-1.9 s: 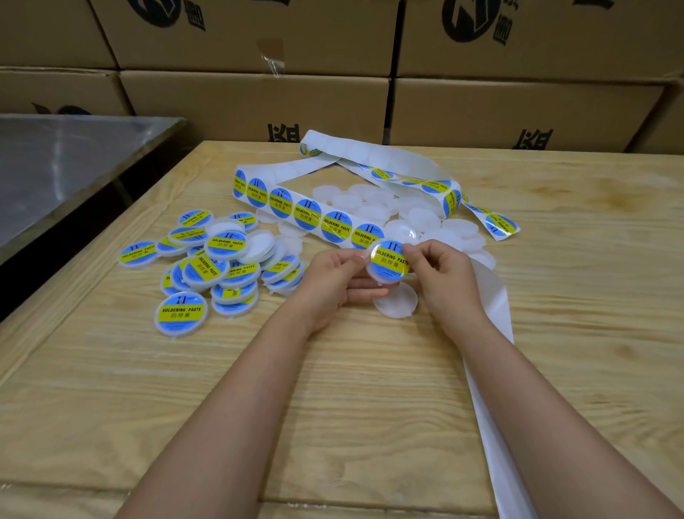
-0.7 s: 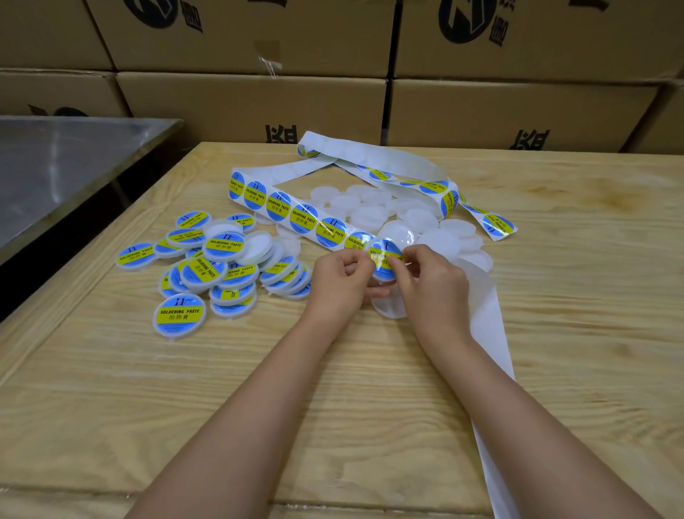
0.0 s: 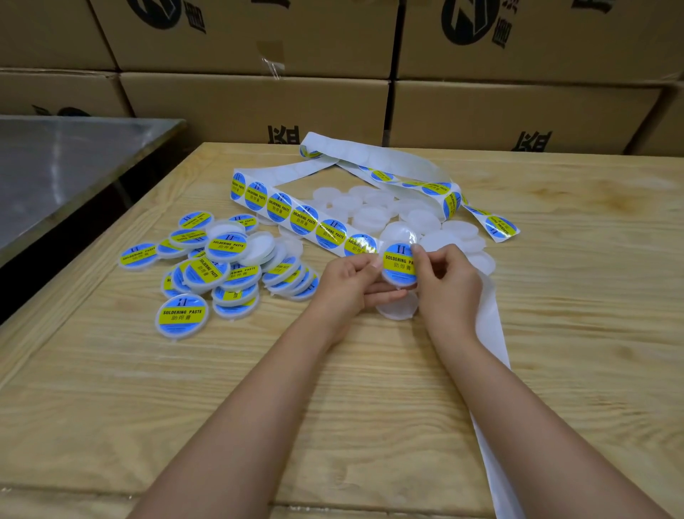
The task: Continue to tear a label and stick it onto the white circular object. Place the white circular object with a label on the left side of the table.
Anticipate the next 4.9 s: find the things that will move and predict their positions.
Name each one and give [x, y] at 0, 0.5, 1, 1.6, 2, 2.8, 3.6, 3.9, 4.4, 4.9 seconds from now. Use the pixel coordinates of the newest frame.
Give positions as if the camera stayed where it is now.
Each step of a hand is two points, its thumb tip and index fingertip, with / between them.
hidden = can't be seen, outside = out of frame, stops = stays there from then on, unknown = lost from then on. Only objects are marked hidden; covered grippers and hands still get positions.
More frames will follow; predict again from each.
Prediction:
white round lid: [400, 264] [400, 257] [385, 262] [281, 224] [265, 242] stops
round blue and yellow label: [400, 264] [400, 257] [385, 262] [281, 224] [265, 242] stops
round blue and yellow label: [361, 245] [361, 245] [361, 245] [361, 245] [361, 245] [375, 245] [370, 245] [384, 245] [368, 232] [374, 234]
left hand: [381, 257]/[402, 262] [380, 260]/[399, 265] [360, 252]/[380, 250] [257, 218]/[262, 201] [244, 248]/[242, 216] [373, 260]/[362, 222] [384, 266]/[381, 258] [374, 257]/[373, 256] [347, 236]/[351, 240] [356, 242]/[355, 245]
right hand: [417, 245]/[423, 267] [382, 255]/[412, 248] [403, 248]/[409, 264] [419, 258]/[418, 240] [426, 259]/[424, 246] [412, 261]/[396, 244] [398, 255]/[402, 250] [401, 254]/[404, 248] [417, 257]/[438, 247] [406, 251]/[401, 246]

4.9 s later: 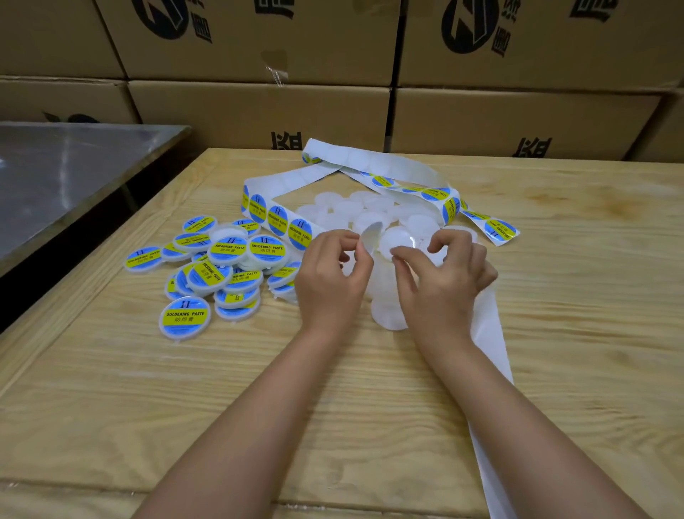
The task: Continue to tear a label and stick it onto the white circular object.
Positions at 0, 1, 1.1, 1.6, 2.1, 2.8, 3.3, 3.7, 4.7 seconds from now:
white round lid: [390, 311] [396, 310] [402, 317] [398, 256] [395, 249] [391, 254] [394, 254] [390, 256] [400, 254]
round blue and yellow label: [370, 239] [408, 227] [413, 225] [432, 212] [425, 202] [400, 247] [396, 253] [390, 255] [400, 254]
left hand: [355, 247]/[354, 249] [418, 301]/[392, 295] [428, 328]/[398, 308] [375, 256]/[381, 261] [378, 254]/[393, 250] [372, 255]/[388, 257] [376, 255]/[393, 259] [373, 263]/[384, 264] [381, 264]/[394, 264]
right hand: [404, 255]/[400, 251] [421, 236]/[422, 239] [426, 235]/[426, 238] [438, 233]/[443, 227] [415, 247]/[427, 223] [415, 242]/[412, 246] [410, 247]/[411, 256] [402, 250]/[408, 262] [410, 250]/[426, 237]

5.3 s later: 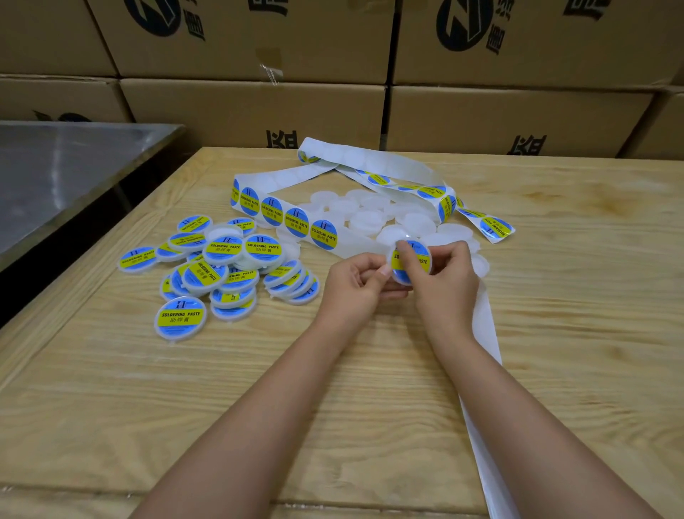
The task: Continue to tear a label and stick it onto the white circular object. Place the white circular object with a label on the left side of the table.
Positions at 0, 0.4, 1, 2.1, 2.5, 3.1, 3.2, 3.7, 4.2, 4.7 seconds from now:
label backing strip: [324, 234] [324, 234] [324, 234] [322, 233] [355, 234] [348, 234] [344, 235] [345, 226] [359, 243] [362, 241]
white round lid: [409, 262] [388, 251] [339, 242] [270, 260] stops
round blue and yellow label: [409, 262] [388, 251] [339, 242] [269, 260] stops
round blue and yellow label: [324, 234] [324, 234] [324, 234] [324, 234] [356, 233] [349, 232] [345, 233] [370, 249] [379, 269] [376, 270]
left hand: [385, 267]/[399, 269] [363, 252]/[380, 253] [312, 233]/[326, 232] [347, 262]/[350, 253] [355, 266]/[350, 234] [345, 247]/[322, 218] [343, 251]/[320, 219] [361, 265]/[360, 232] [359, 255]/[364, 240] [361, 255]/[370, 253]
right hand: [400, 241]/[425, 254] [386, 254]/[404, 247] [428, 242]/[427, 236] [418, 262]/[411, 249] [453, 251]/[447, 251] [440, 264]/[433, 268] [440, 263]/[433, 258] [404, 253]/[402, 232] [381, 268]/[376, 248] [382, 268]/[379, 252]

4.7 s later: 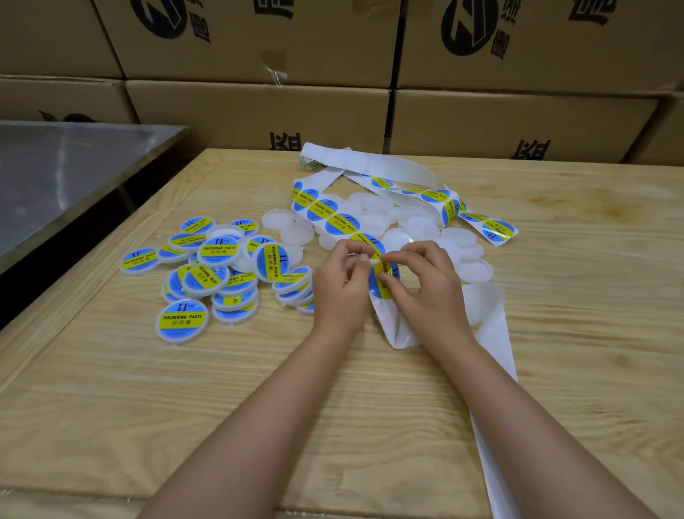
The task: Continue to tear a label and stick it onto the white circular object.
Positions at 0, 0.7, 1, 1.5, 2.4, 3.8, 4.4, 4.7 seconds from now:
label backing strip: [366, 245] [362, 263] [326, 247] stops
white round lid: hidden hidden hidden hidden hidden [402, 265] [389, 259] [391, 263]
round blue and yellow label: [383, 277] [339, 244] [409, 260] [399, 233] [429, 224] [438, 206] [395, 253] [391, 260]
left hand: [364, 259]/[373, 257] [336, 256]/[345, 249] [391, 261]/[387, 248] [386, 251]/[390, 246] [377, 264]/[390, 237] [382, 254]/[386, 258] [367, 262]/[379, 256] [371, 258]/[383, 260]
right hand: [385, 273]/[382, 256] [413, 271]/[414, 258] [421, 265]/[415, 251] [413, 254]/[430, 216] [439, 239]/[437, 241] [419, 250]/[433, 224] [410, 247]/[404, 258] [405, 251]/[404, 266]

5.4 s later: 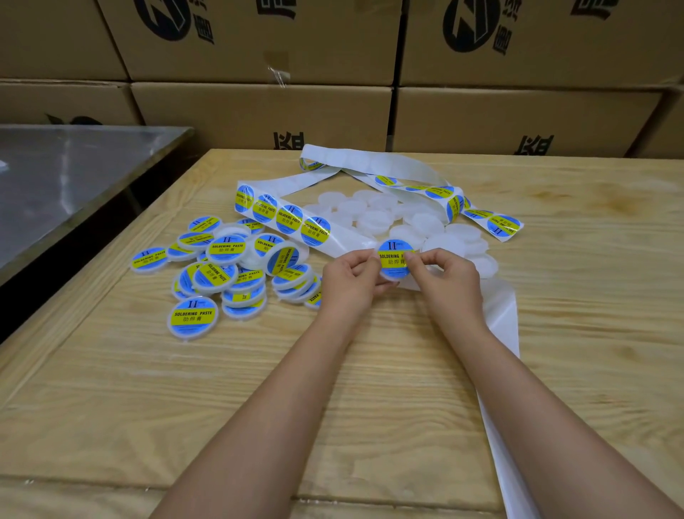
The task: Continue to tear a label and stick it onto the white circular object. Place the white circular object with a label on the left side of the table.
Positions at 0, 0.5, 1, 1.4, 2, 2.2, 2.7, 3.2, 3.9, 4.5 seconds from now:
label backing strip: [342, 241] [342, 241] [342, 241] [342, 241] [342, 241] [342, 241] [342, 241] [354, 256] [405, 266] [421, 244]
white round lid: [395, 260] [402, 257] [403, 255] [403, 260] [402, 253] [386, 255] hidden hidden [268, 265] [268, 265]
round blue and yellow label: [395, 259] [402, 257] [403, 255] [403, 260] [402, 253] [386, 255] hidden hidden [268, 265] [268, 265]
left hand: [378, 253]/[388, 257] [387, 255]/[395, 254] [388, 255]/[394, 254] [383, 258]/[395, 259] [380, 255]/[394, 252] [364, 248]/[380, 247] [271, 231]/[276, 224] [283, 248]/[290, 217] [374, 279]/[388, 231] [419, 297]/[435, 278]
right hand: [406, 251]/[409, 266] [408, 250]/[415, 269] [406, 251]/[415, 257] [419, 250]/[417, 259] [386, 262]/[417, 249] [389, 265]/[406, 255] [412, 260]/[412, 251] [415, 270]/[420, 254] [441, 294]/[435, 285] [424, 257]/[415, 256]

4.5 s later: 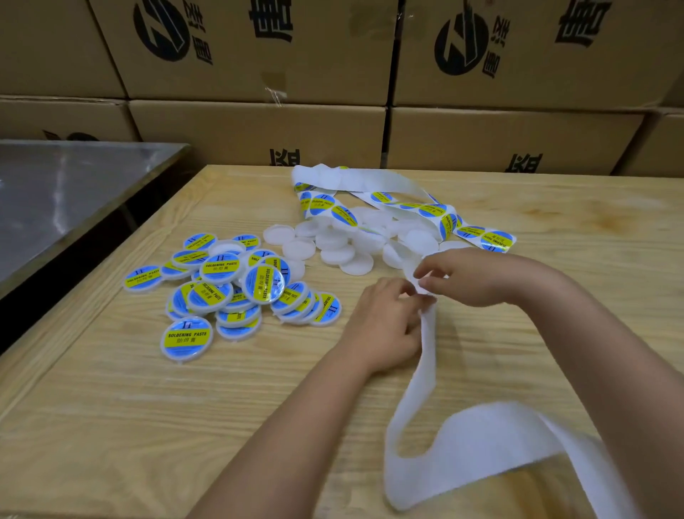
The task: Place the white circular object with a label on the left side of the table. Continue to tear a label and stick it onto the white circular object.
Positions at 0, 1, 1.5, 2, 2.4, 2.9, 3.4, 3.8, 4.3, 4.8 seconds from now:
label backing strip: [417, 273] [436, 271] [414, 273] [419, 285] [411, 287] [409, 288] [409, 288] [414, 292] [405, 281] [359, 258]
white round lid: [357, 263] [357, 263] [361, 265] hidden hidden hidden [349, 293] [349, 293] hidden hidden
round blue and yellow label: hidden [440, 270] [428, 288] [428, 293] [411, 287] [407, 288] [405, 283] [395, 262] [380, 260] [394, 263]
left hand: [415, 317]/[430, 297] [412, 305]/[413, 282] [382, 291]/[371, 266] [382, 307]/[371, 307] [419, 294]/[401, 263] [419, 290]/[400, 265] [411, 285]/[402, 279] [404, 283]/[405, 262] [382, 279]/[383, 279] [378, 269]/[381, 268]
right hand: [419, 277]/[410, 276] [446, 268]/[442, 253] [444, 298]/[438, 291] [451, 304]/[429, 277] [445, 286]/[419, 261] [420, 288]/[416, 263] [418, 285]/[410, 266] [414, 282]/[414, 273] [438, 296]/[419, 282] [401, 284]/[392, 277]

